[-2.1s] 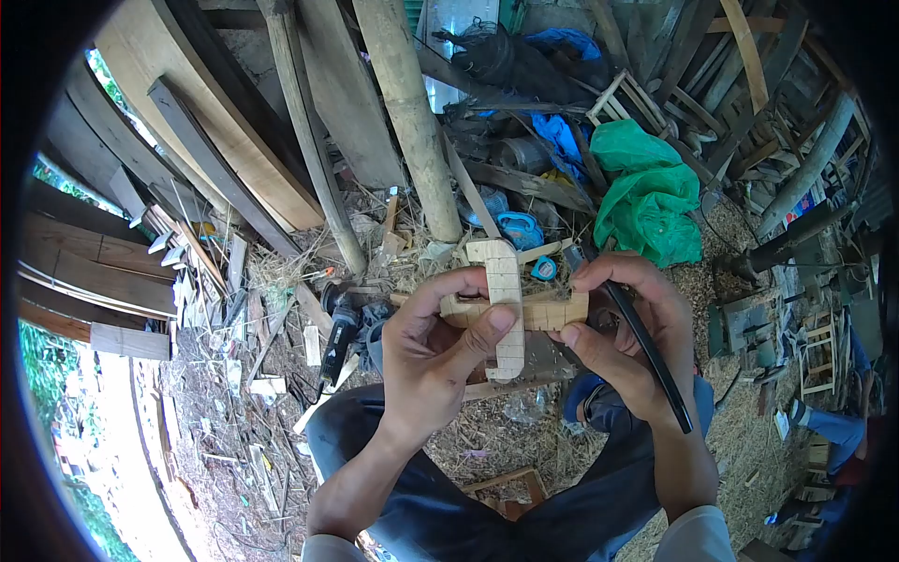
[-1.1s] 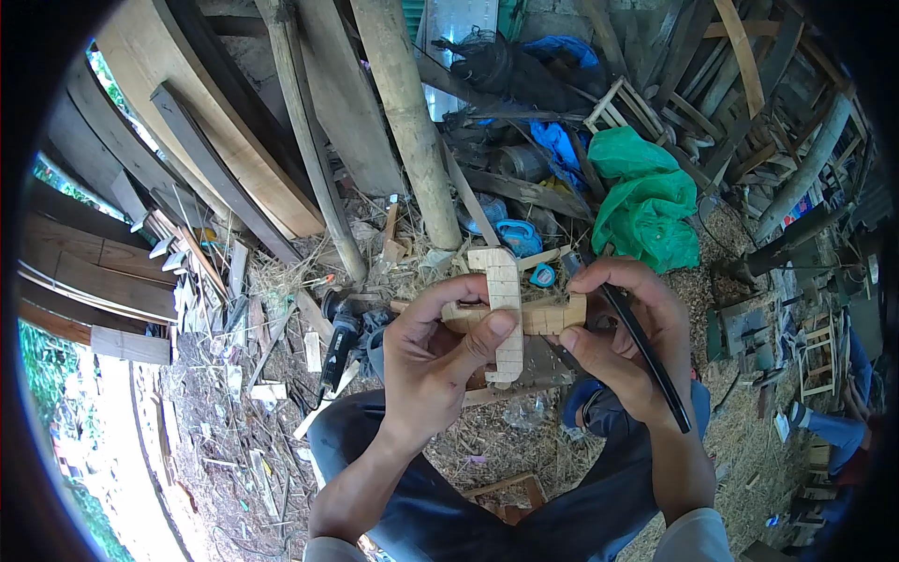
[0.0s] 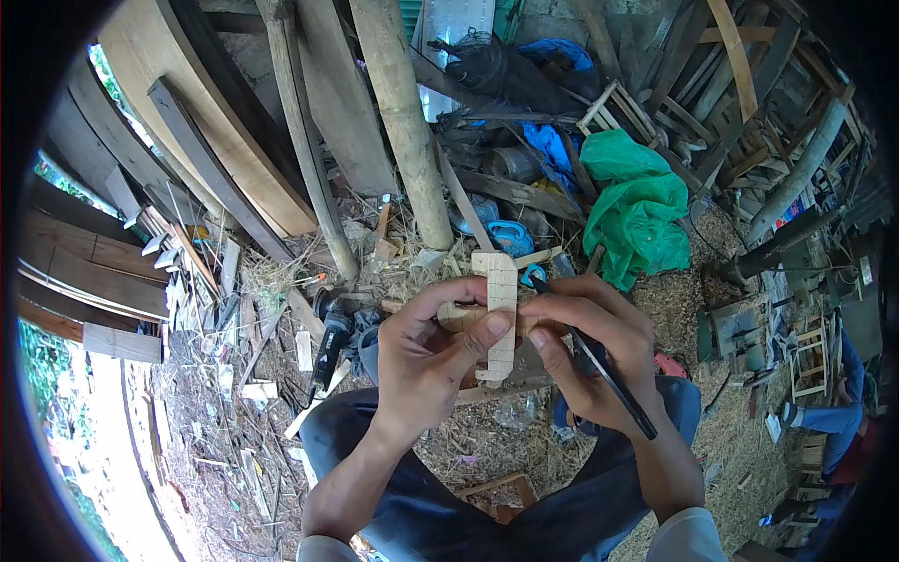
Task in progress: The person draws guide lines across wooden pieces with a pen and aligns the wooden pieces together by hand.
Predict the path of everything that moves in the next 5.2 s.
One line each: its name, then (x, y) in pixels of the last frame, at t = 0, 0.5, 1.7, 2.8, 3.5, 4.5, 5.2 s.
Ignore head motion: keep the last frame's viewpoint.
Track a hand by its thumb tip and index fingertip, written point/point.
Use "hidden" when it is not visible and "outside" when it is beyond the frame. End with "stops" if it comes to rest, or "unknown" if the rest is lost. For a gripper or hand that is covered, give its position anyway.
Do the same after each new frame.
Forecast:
black pen: (597, 360) (598, 363) (619, 381) (602, 392) (628, 345) (638, 348) (638, 348)
right hand: (543, 333)/(536, 307) (543, 333)/(534, 302) (571, 342)/(575, 318) (547, 355)/(556, 341) (564, 324)/(561, 287) stops

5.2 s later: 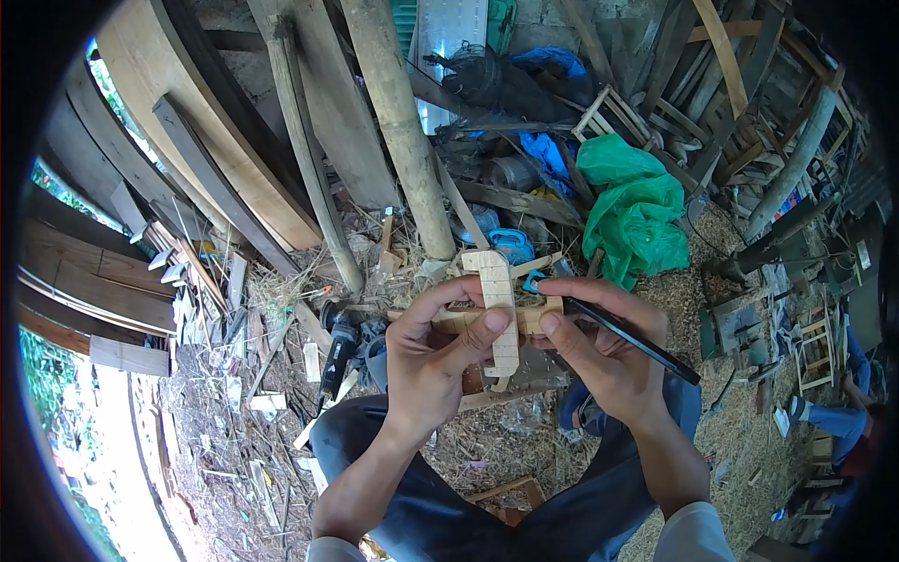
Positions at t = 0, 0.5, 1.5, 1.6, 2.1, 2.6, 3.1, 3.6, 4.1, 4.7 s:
pale notched wooden piece: (500, 309) (499, 309) (485, 302) (485, 301) (490, 303) (490, 303) (490, 304) (485, 304) (413, 273) (466, 259)
tan notched wooden piece: (517, 319) (518, 320) (505, 307) (505, 304) (510, 308) (509, 309) (511, 309) (506, 312) (516, 270) (507, 267)
black pen: (627, 336) (627, 335) (595, 369) (594, 369) (597, 372) (598, 380) (600, 382) (649, 318) (628, 276) (615, 274)
left hand: (497, 321)/(487, 286) (496, 321)/(487, 288) (483, 312)/(471, 282) (484, 312)/(472, 282) (490, 313)/(477, 284) (491, 316)/(477, 285) (490, 317)/(477, 287) (485, 313)/(476, 284) (406, 266)/(412, 252) (475, 278)/(467, 254)
right hand: (550, 321)/(546, 284) (550, 322)/(547, 284) (541, 345)/(551, 328) (541, 345)/(551, 329) (543, 349)/(555, 335) (545, 350)/(560, 341) (546, 353)/(560, 342) (587, 296)/(584, 275) (571, 266)/(565, 254) (563, 257)/(555, 241)

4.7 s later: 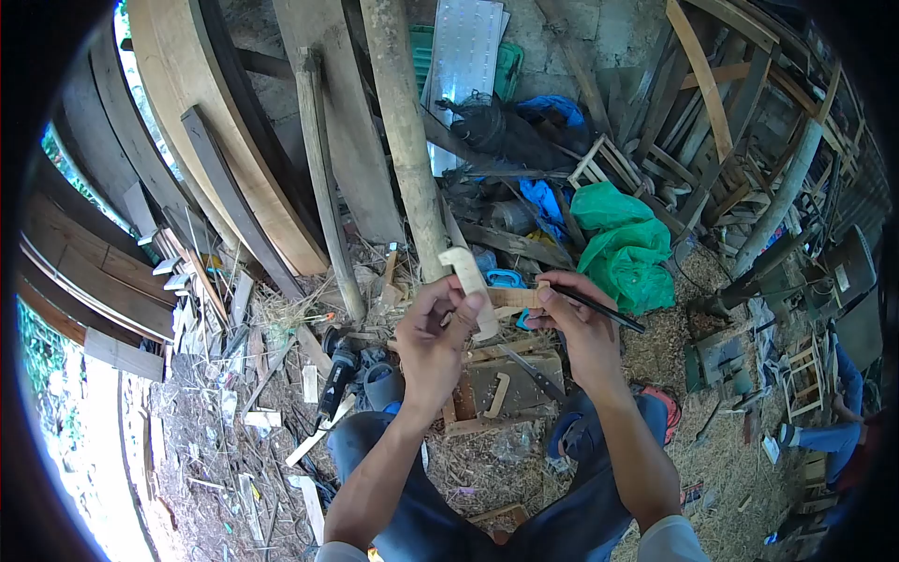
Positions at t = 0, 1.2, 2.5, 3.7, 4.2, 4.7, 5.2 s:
pale notched wooden piece: (473, 289) (476, 309) (474, 321) (474, 326) (473, 327) (474, 325) (453, 309)
tan notched wooden piece: (506, 298) (495, 319) (491, 327) (488, 326) (487, 327) (488, 325) (467, 312)
black pen: (593, 305) (572, 343) (572, 372) (574, 381) (572, 392) (569, 391) (560, 360)
left hand: (481, 305)/(474, 286) (477, 326)/(462, 301) (478, 347)/(473, 328) (478, 345)/(468, 332) (480, 348)/(469, 337) (482, 347)/(469, 337) (456, 323)/(445, 316)
right hand: (550, 291)/(544, 278) (507, 342)/(523, 291) (511, 359)/(529, 299) (528, 367)/(534, 351) (527, 372)/(537, 361) (527, 371)/(535, 360) (520, 340)/(518, 327)

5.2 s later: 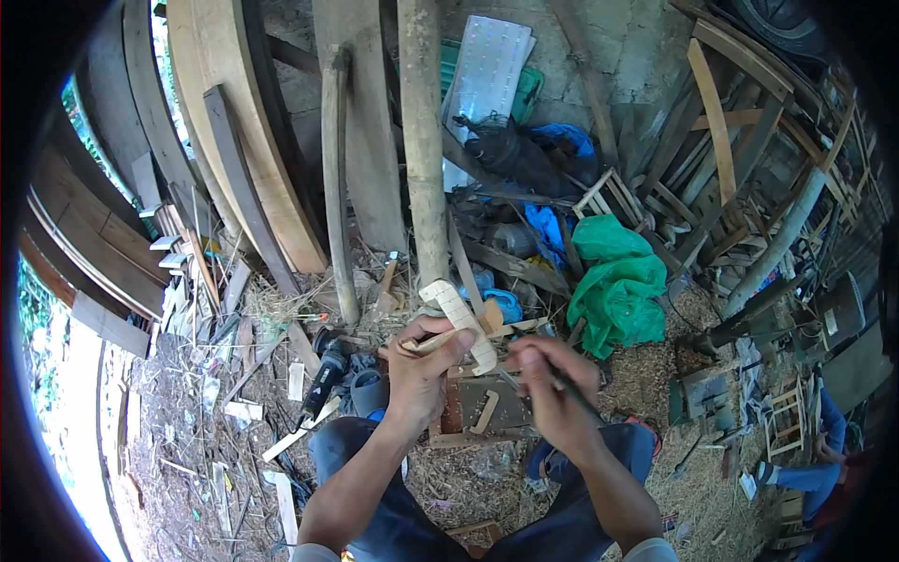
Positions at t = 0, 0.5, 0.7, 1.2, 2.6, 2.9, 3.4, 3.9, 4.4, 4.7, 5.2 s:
pale notched wooden piece: (465, 322) (490, 323) (489, 326) (483, 334) (479, 335) (478, 331) (478, 335) (480, 339) (485, 341) (470, 332) (484, 340)
tan notched wooden piece: (478, 326) (496, 330) (503, 332) (496, 338) (492, 339) (492, 336) (491, 336) (493, 339) (497, 345) (461, 348) (467, 357)
black pen: (562, 379) (578, 381) (573, 380) (570, 387) (573, 391) (573, 391) (573, 387) (560, 403) (568, 403) (597, 407) (569, 407)
left hand: (466, 336)/(456, 328) (470, 339)/(468, 333) (476, 341)/(480, 330) (492, 363)/(493, 347) (488, 363)/(489, 345) (489, 361)/(490, 343) (489, 360)/(490, 345) (493, 364)/(490, 351) (495, 366)/(491, 354) (483, 351)/(479, 344) (494, 363)/(492, 348)
right hand: (527, 357)/(525, 345) (513, 365)/(529, 327) (516, 365)/(528, 326) (511, 371)/(523, 331) (513, 374)/(519, 333) (511, 373)/(519, 330) (525, 362)/(529, 327) (529, 384)/(537, 370) (534, 385)/(538, 374) (550, 378)/(556, 372) (533, 384)/(544, 378)

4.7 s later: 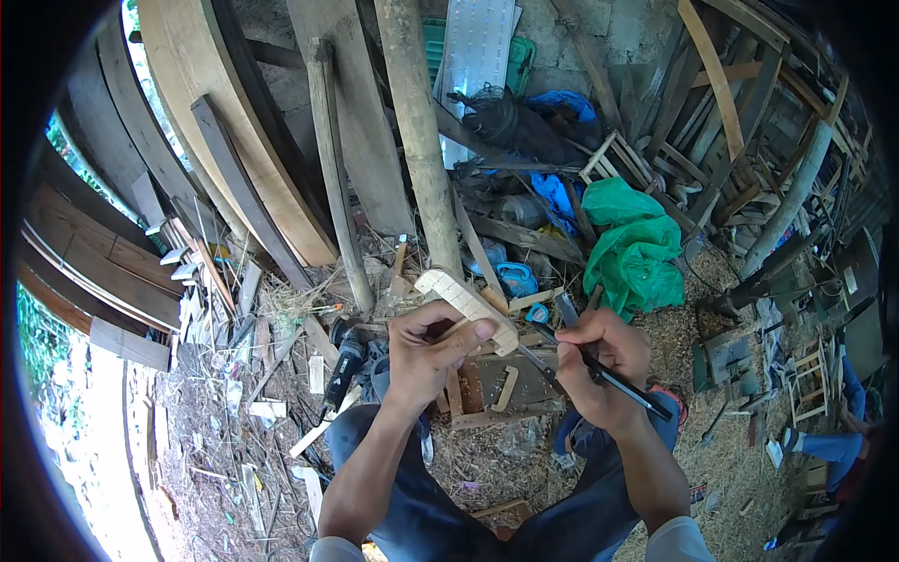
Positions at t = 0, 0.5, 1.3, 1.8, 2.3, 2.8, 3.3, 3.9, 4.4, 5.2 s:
pale notched wooden piece: (472, 305) (487, 312) (481, 308) (488, 310) (489, 301) (543, 263) (530, 269) (551, 257) (545, 267) (572, 250)
tan notched wooden piece: (464, 323) (470, 333) (467, 327) (474, 329) (482, 323) (494, 328) (505, 333) (506, 329) (497, 313) (488, 310)
black pen: (612, 378) (582, 379) (581, 375) (574, 375) (568, 348) (631, 315) (620, 313) (639, 308) (633, 313) (653, 302)
left hand: (487, 325)/(483, 317) (500, 336)/(497, 321) (500, 332)/(495, 319) (502, 335)/(500, 320) (498, 323)/(499, 320) (464, 297)/(506, 309) (497, 324)/(516, 322) (502, 338)/(509, 304) (483, 323)/(487, 289) (474, 314)/(481, 280)
right hand: (560, 349)/(565, 342) (542, 356)/(553, 349) (544, 355)/(559, 349) (543, 352)/(550, 346) (528, 330)/(529, 328) (563, 301)/(560, 295) (546, 303)/(548, 300) (569, 296)/(567, 287) (562, 308)/(561, 300) (588, 292)/(580, 281)

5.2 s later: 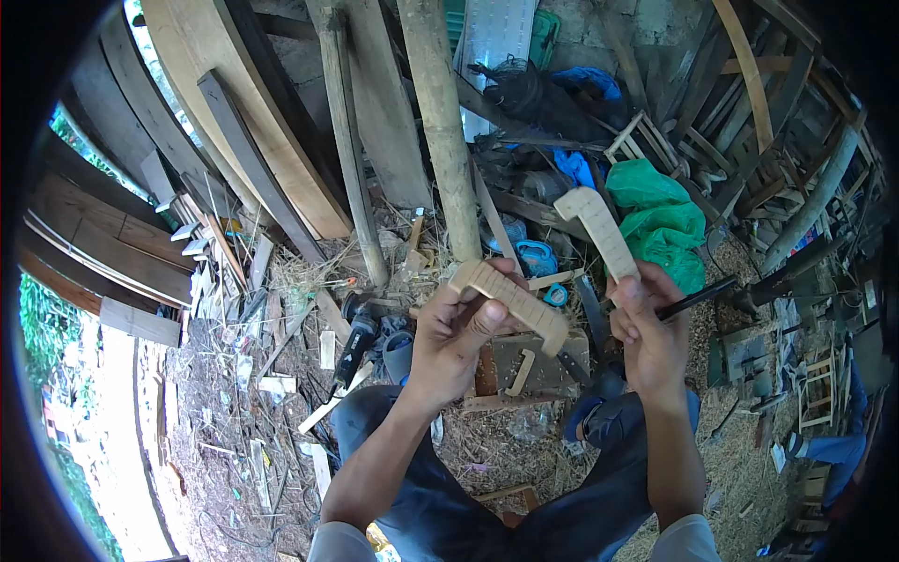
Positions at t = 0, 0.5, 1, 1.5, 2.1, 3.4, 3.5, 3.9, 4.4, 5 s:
pale notched wooden piece: (607, 236) (516, 307) (501, 308) (501, 304) (499, 301) (495, 300) (497, 301) (497, 303) (496, 303) (504, 308)
tan notched wooden piece: (513, 298) (528, 293) (527, 293) (527, 290) (525, 291) (520, 288) (521, 290) (522, 289) (523, 289) (532, 297)
black pen: (691, 301) (634, 332) (620, 360) (622, 360) (616, 357) (601, 354) (603, 366) (605, 368) (606, 368) (603, 377)
left hand: (497, 302)/(506, 264) (502, 309)/(521, 273) (520, 322)/(523, 278) (518, 321)/(521, 281) (515, 316)/(520, 284) (506, 312)/(510, 279) (507, 314)/(511, 280) (510, 320)/(514, 280) (510, 322)/(515, 281) (521, 327)/(520, 288)
right hand: (624, 284)/(613, 270) (557, 327)/(556, 309) (541, 340)/(547, 307) (541, 337)/(550, 304) (538, 337)/(544, 305) (556, 332)/(564, 314) (544, 339)/(553, 319) (545, 337)/(551, 313) (548, 337)/(554, 313) (568, 350)/(573, 335)

